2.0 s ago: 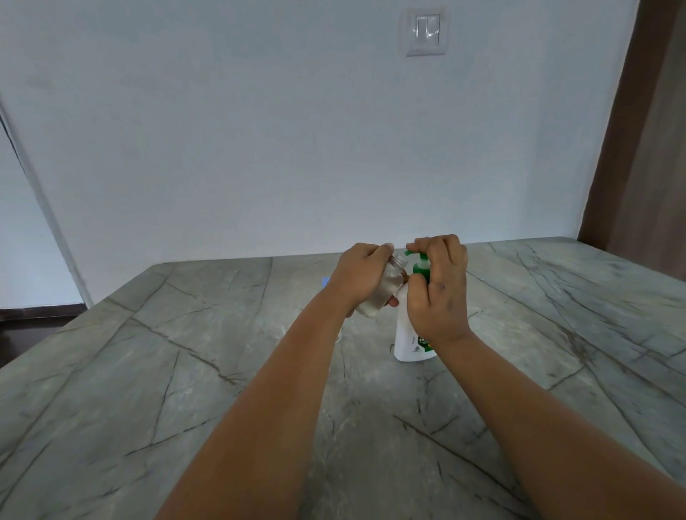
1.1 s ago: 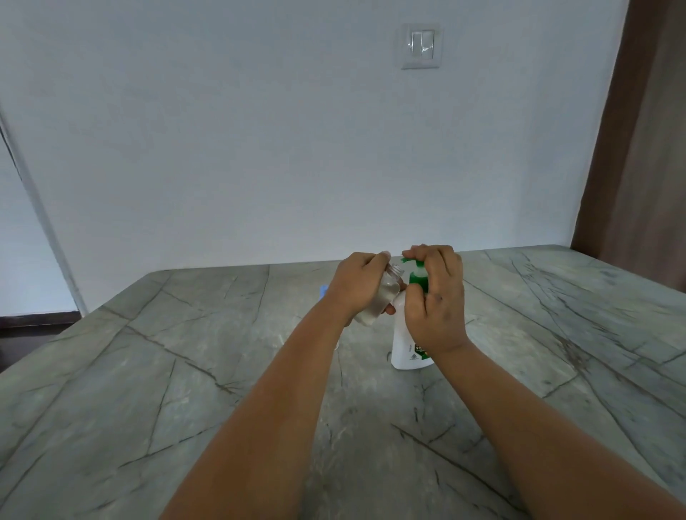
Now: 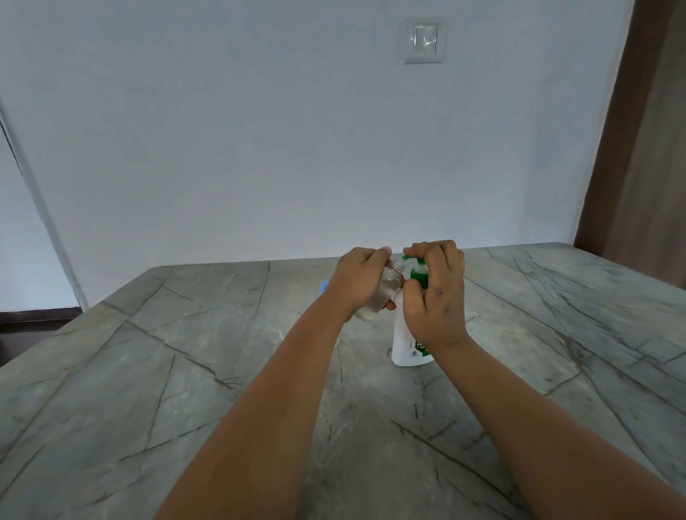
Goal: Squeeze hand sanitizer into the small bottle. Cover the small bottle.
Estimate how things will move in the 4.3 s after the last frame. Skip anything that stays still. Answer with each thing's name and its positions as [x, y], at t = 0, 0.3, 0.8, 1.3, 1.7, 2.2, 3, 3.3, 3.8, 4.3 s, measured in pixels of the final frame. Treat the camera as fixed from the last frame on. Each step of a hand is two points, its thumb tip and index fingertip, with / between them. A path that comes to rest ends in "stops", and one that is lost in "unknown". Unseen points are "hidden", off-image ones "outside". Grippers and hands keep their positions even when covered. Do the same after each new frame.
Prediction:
small clear plastic bottle: [381, 289] [381, 292] [381, 291] [382, 291] [383, 290] [383, 291] [386, 288] [377, 281] [330, 279] [244, 315]
left hand: [385, 248]/[393, 277] [386, 248]/[393, 277] [387, 246]/[392, 276] [386, 248]/[393, 279] [385, 248]/[387, 278] [386, 249]/[384, 278] [381, 249]/[393, 277] [366, 241]/[382, 270] [349, 273]/[345, 277] [255, 322]/[240, 297]
right hand: [416, 278]/[407, 255] [418, 278]/[407, 259] [419, 279]/[407, 260] [419, 281]/[408, 260] [420, 279]/[407, 254] [420, 279]/[406, 258] [406, 291]/[407, 251] [398, 289]/[406, 248] [366, 302]/[366, 251] [307, 363]/[301, 340]

